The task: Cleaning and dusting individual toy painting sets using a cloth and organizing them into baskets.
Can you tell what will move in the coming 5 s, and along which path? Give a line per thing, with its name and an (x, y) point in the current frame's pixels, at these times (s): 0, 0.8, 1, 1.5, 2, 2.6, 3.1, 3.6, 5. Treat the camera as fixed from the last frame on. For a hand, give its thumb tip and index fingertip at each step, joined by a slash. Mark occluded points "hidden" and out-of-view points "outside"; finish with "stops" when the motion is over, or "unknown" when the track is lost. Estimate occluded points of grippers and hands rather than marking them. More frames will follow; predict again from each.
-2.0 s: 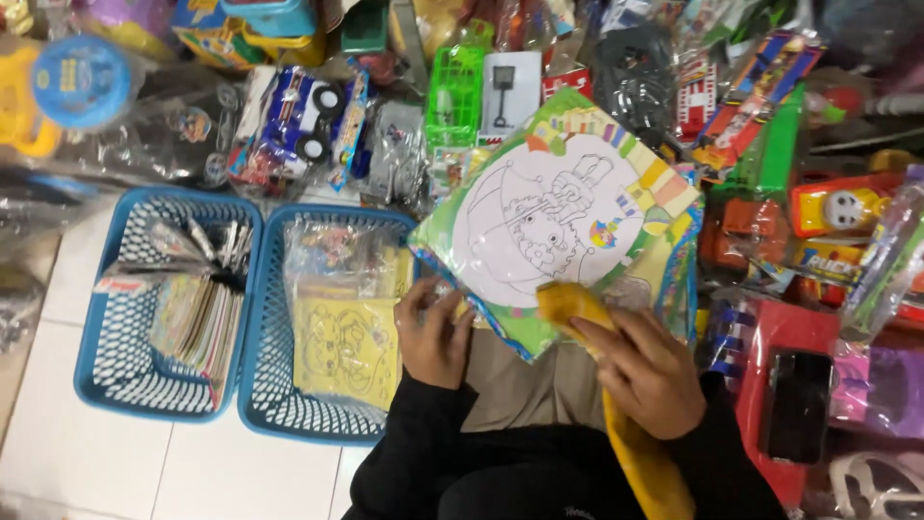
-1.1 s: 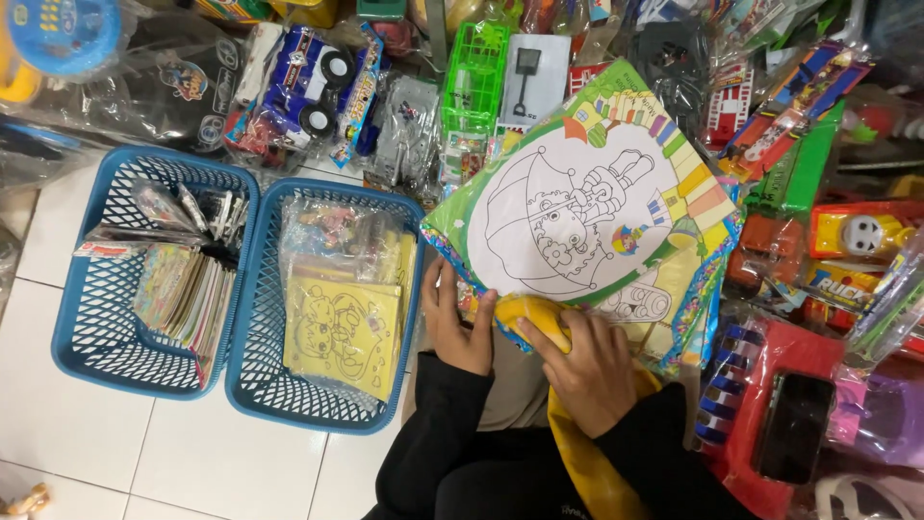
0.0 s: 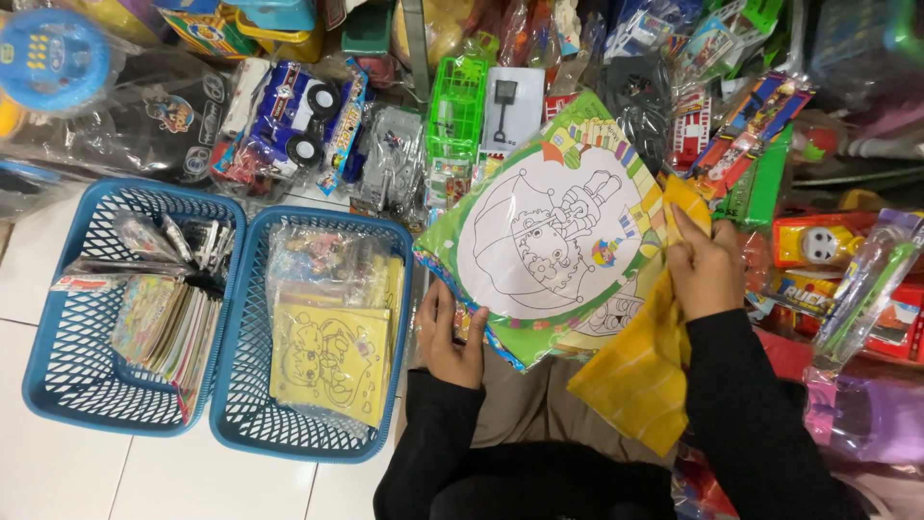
yellow checked cloth: (647, 347) (538, 403) (541, 399) (597, 325) (623, 299) (508, 362) (515, 345) (565, 304) (523, 399)
green and yellow painting set with girl pictures: (549, 231) (555, 216) (557, 217) (557, 230) (546, 236) (564, 221) stops
left hand: (483, 309)/(444, 275) (473, 308)/(441, 275) (478, 305)/(446, 273) (483, 306)/(450, 275) (482, 308)/(448, 275) (480, 313)/(456, 279) (486, 309)/(460, 276) (487, 311)/(461, 275) (429, 251)/(430, 248)
right hand: (680, 247)/(678, 211) (505, 341)/(478, 298) (512, 334)/(486, 289) (600, 233)/(584, 199) (654, 186)/(655, 159) (478, 297)/(443, 257) (490, 270)/(463, 228) (569, 194)/(558, 157) (490, 337)/(462, 294)

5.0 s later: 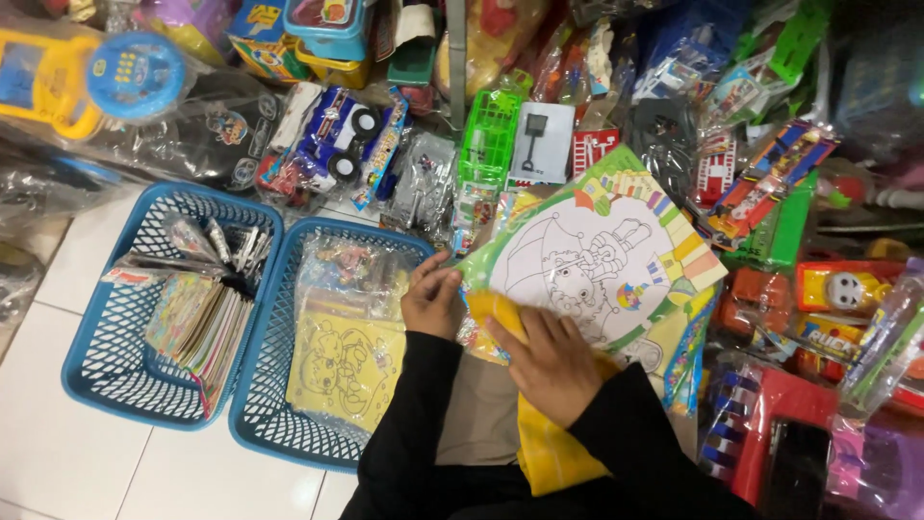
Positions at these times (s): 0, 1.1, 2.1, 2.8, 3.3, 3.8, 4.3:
yellow checked cloth: (546, 422) (750, 363) (538, 322) (535, 347) (643, 300) (677, 338) (743, 319)
green and yellow painting set with girl pictures: (592, 257) (591, 261) (588, 236) (641, 240) (562, 318) (603, 281) (684, 330)
left hand: (457, 274)/(458, 271) (481, 273)/(492, 239) (462, 284)/(450, 281) (481, 316)/(484, 317) (448, 375)/(464, 367) (605, 350)/(601, 307) (626, 382)/(666, 359)
right hand: (515, 359)/(491, 316) (784, 308)/(802, 251) (510, 250)/(488, 193) (513, 296)/(500, 286) (685, 225)/(680, 212) (721, 271)/(718, 253) (789, 274)/(820, 225)

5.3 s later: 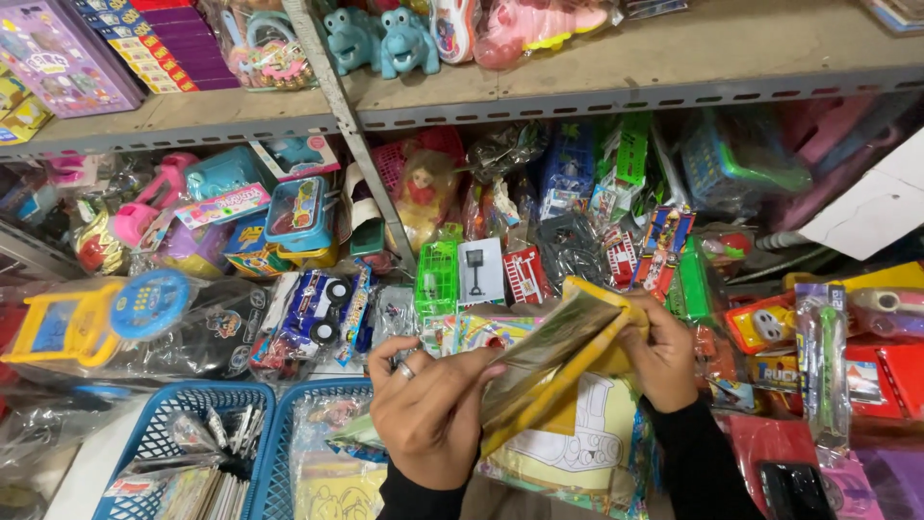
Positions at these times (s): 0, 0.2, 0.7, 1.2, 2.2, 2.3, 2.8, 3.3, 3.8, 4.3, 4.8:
yellow checked cloth: (577, 361) (595, 360) (630, 359) (584, 380) (713, 336) (714, 292) (574, 338) (521, 373) (473, 405) hidden hidden
green and yellow painting set with girl pictures: (534, 358) (545, 366) (562, 340) (530, 341) (506, 277) (526, 278) (496, 241) (622, 283) (591, 389) (666, 252) (801, 43)
left hand: (488, 361)/(490, 355) (476, 357)/(480, 357) (587, 325)/(589, 279) (536, 316)/(538, 299) (392, 320)/(370, 310) (413, 325)/(391, 313) (381, 335)/(346, 332) (518, 380)/(489, 365) (566, 464)/(557, 450) (577, 283)/(574, 263) (697, 89)/(675, 84)
right hand: (618, 323)/(615, 307) (640, 322)/(636, 303) (659, 310)/(648, 288) (614, 345)/(615, 325) (768, 300)/(772, 279) (753, 276)/(758, 262) (612, 315)/(613, 296) (549, 410)/(542, 381) (662, 457)/(670, 394) (753, 370)/(782, 322) (846, 146)/(862, 113)

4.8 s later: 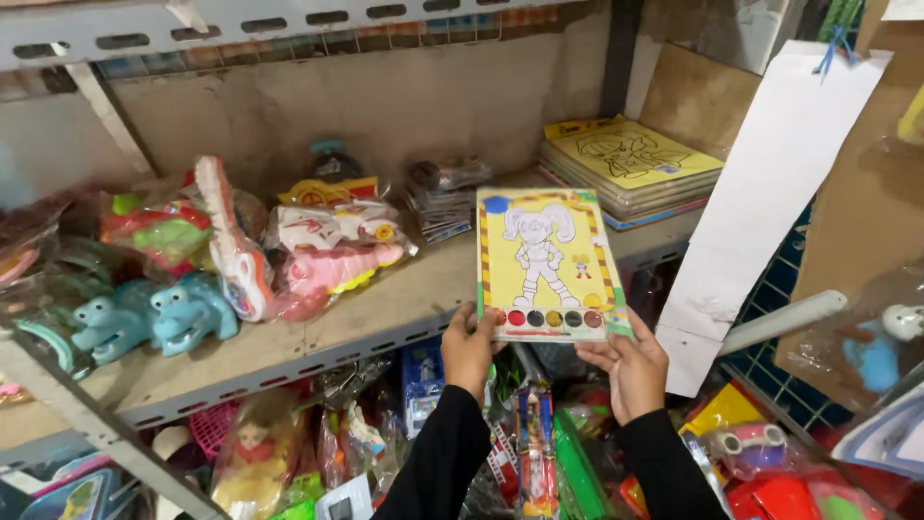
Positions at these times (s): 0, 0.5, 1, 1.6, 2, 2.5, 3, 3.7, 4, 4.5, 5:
green and yellow painting set with girl pictures: (549, 263) (542, 260) (535, 322) hidden hidden hidden hidden hidden hidden hidden hidden
left hand: (488, 311)/(475, 303) (494, 326)/(476, 307) outside outside outside outside outside outside outside outside outside
right hand: (615, 334)/(615, 304) (612, 302)/(631, 290) unknown

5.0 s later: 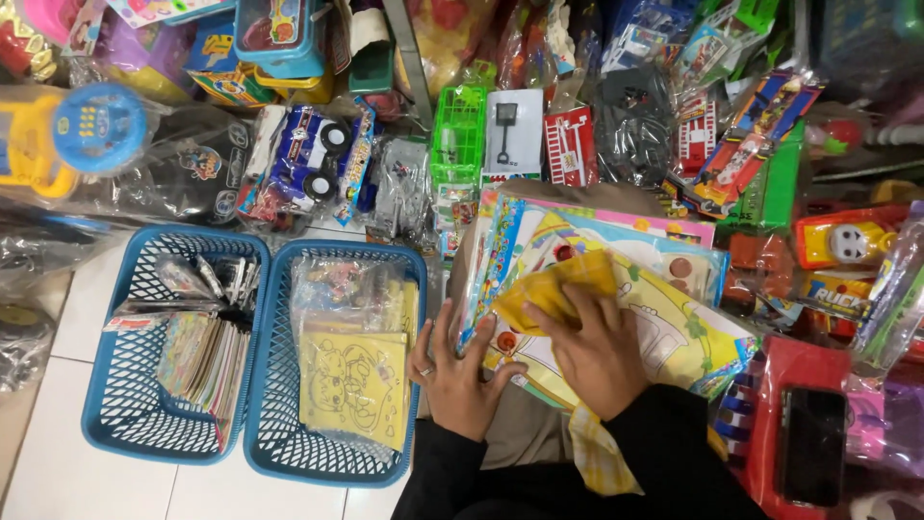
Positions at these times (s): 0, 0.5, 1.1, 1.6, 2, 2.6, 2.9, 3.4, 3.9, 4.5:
yellow checked cloth: (556, 296) (587, 296) (645, 321) (624, 350) (674, 373) (567, 389) (657, 410) (674, 448) (697, 330) (705, 324)
left hand: (527, 369)/(491, 323) (508, 362)/(492, 323) (490, 353)/(498, 330) stops
right hand: (567, 329)/(547, 290) (594, 340)/(565, 309) (641, 332)/(613, 298) (647, 380)/(608, 353) (679, 385)/(650, 352) (575, 444)/(550, 419) (668, 459)/(636, 429) (688, 486)/(658, 465) (700, 342)/(685, 312) (692, 366)/(697, 320)

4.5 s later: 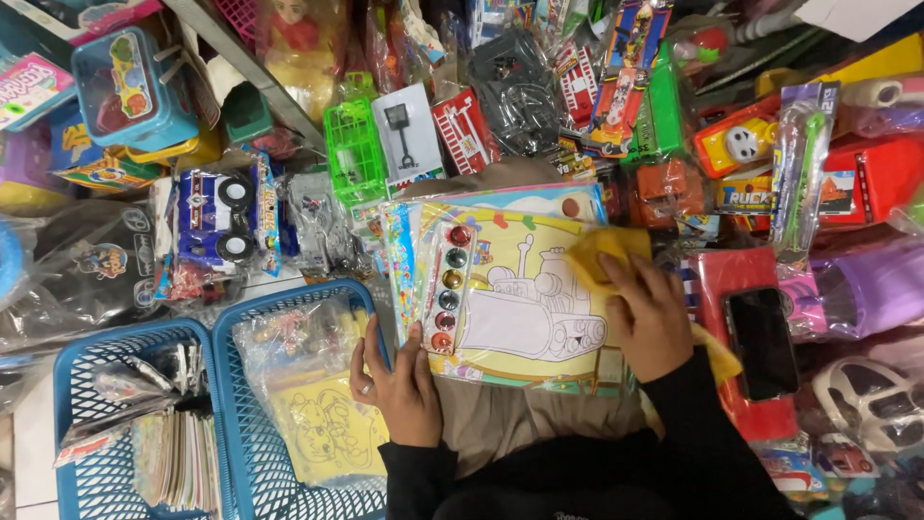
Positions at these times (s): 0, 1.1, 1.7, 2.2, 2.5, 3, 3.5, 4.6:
yellow checked cloth: (609, 263) (636, 319) (500, 271) (617, 314) (613, 339) (480, 301) (623, 362) (569, 292)
painting set with train and purple dragon pictures: (523, 299) (576, 312) (562, 296) (528, 308) (539, 306) (551, 296) (515, 285) (506, 254)
left hand: (422, 355)/(420, 331) (471, 298)/(466, 281) (453, 301)/(451, 284) (434, 304)/(429, 291) (434, 300)/(430, 287) (439, 302)/(435, 288) (418, 309)/(412, 293) (509, 390)/(503, 371)
right hand: (611, 305)/(600, 262) (642, 349)/(633, 315) (504, 310)/(474, 268) (625, 297)/(622, 275) (614, 366)/(605, 325) (483, 323)/(469, 280) (628, 342)/(628, 309) (561, 309)/(538, 284)

